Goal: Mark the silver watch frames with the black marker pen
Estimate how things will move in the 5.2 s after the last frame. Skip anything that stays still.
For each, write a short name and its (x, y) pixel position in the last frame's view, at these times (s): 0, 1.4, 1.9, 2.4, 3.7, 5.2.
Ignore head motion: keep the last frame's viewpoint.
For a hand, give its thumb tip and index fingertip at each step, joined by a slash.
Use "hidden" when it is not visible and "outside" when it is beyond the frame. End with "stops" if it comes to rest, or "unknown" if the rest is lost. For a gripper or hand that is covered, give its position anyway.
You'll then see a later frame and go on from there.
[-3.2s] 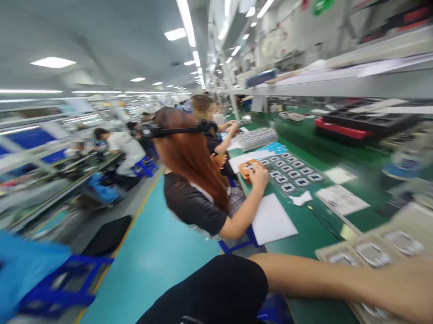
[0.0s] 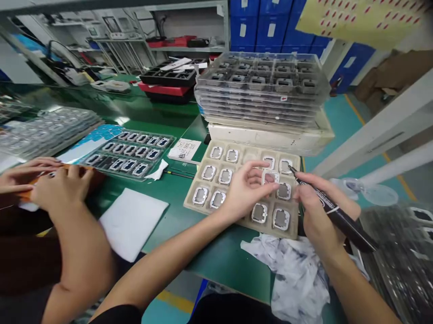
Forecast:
black marker pen: (333, 210) (317, 213) (316, 210) (318, 211) (309, 215) (331, 230)
left hand: (283, 186)/(268, 166) (277, 192)/(275, 174) (275, 192)/(275, 175) (275, 192)/(274, 174) (273, 192)/(276, 178) (277, 194)/(274, 176)
right hand: (297, 183)/(293, 175) (286, 188)/(292, 196) (286, 187)/(291, 193) (287, 186)/(293, 193) (283, 189)/(287, 197) (293, 200)/(300, 206)

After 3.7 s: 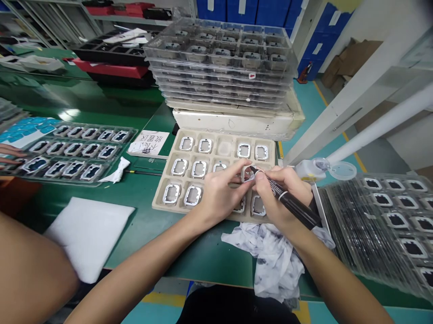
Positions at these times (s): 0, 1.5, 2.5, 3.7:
black marker pen: (286, 198) (306, 211) (302, 243) (298, 211)
left hand: (252, 179)/(254, 165) (254, 181)/(250, 162) (260, 192)/(251, 167) (262, 187)/(255, 163)
right hand: (259, 175)/(265, 182) (269, 186)/(276, 191) (263, 203)/(273, 205) (267, 183)/(271, 187)

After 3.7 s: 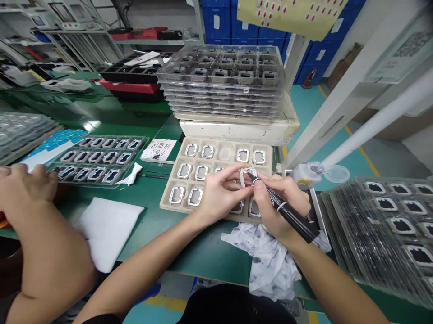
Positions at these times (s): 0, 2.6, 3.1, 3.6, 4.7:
black marker pen: (284, 209) hidden hidden (286, 209) (279, 202)
silver watch frame: (248, 177) (224, 152) stops
silver watch frame: (243, 156) (219, 162) (215, 175) (215, 171) (228, 176)
left hand: (255, 188)/(250, 166) (221, 165)/(225, 156) (220, 178)/(222, 166) (217, 176)/(215, 166) (233, 169)/(235, 162)

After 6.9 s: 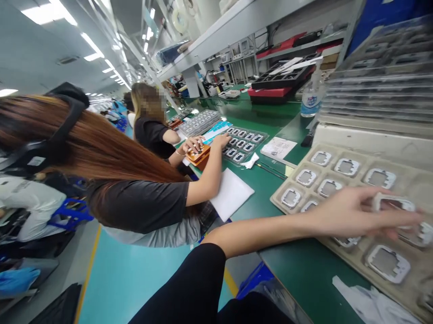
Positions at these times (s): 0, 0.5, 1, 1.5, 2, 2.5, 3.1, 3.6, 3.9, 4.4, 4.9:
silver watch frame: hidden (409, 230) (405, 232) (404, 232) (403, 233) (398, 234) (402, 235) (414, 235) (409, 233) (407, 234) (413, 235)

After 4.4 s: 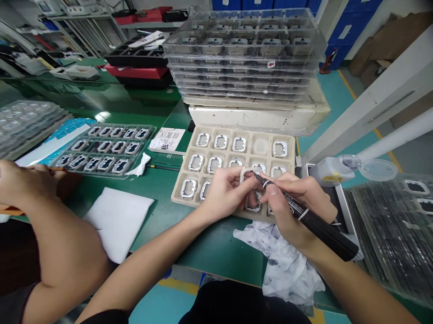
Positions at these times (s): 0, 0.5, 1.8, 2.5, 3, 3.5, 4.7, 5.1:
black marker pen: (304, 216) (311, 239) hidden hidden (300, 227) (297, 221) (287, 219) (287, 219)
silver watch frame: (249, 176) (250, 176) hidden hidden (260, 145) stops
silver watch frame: (279, 149) (279, 149) (279, 149) (281, 144) (248, 168) (252, 172) stops
left hand: (263, 178)/(259, 189) (267, 183)/(264, 183) (272, 140)/(265, 136) (289, 147)/(280, 147) (267, 171)/(260, 168) (266, 176)/(263, 175) (265, 179)/(258, 185) (265, 179)/(254, 188)
right hand: (267, 189)/(273, 191) (269, 201)/(271, 207) unknown

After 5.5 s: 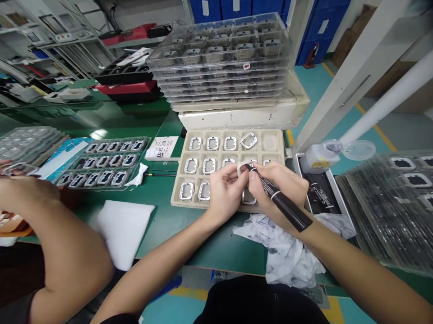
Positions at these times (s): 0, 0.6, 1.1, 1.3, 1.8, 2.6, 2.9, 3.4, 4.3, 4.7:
black marker pen: (279, 198) (292, 202) (285, 200) (284, 200) (283, 200) (294, 196) (292, 195) (350, 252) (327, 267) (358, 254)
silver watch frame: (244, 168) (242, 170) (242, 172) (242, 172) (242, 172) (242, 174) (245, 177) (249, 185) (278, 226) (298, 266)
stained white cloth: (284, 249) (284, 249) (284, 249) (284, 249) (284, 249) (284, 249) (284, 249) (284, 249) (294, 255) (299, 249)
left hand: (256, 169)/(249, 179) (253, 171)/(249, 173) (258, 174)/(249, 178) (259, 173)/(248, 183) (258, 173)/(248, 183) (256, 171)/(249, 177) (259, 174)/(250, 177) (267, 186)/(255, 185) (289, 239)/(293, 230) (298, 273)/(316, 262)
right hand: (252, 176)/(255, 185) (256, 181)/(260, 183) (253, 178)/(255, 182) (251, 178)/(254, 184) (252, 178)/(254, 184) (258, 174)/(264, 179) (260, 169)/(267, 164) (313, 236)/(310, 231) (308, 254)/(309, 244) (324, 238)/(334, 226)

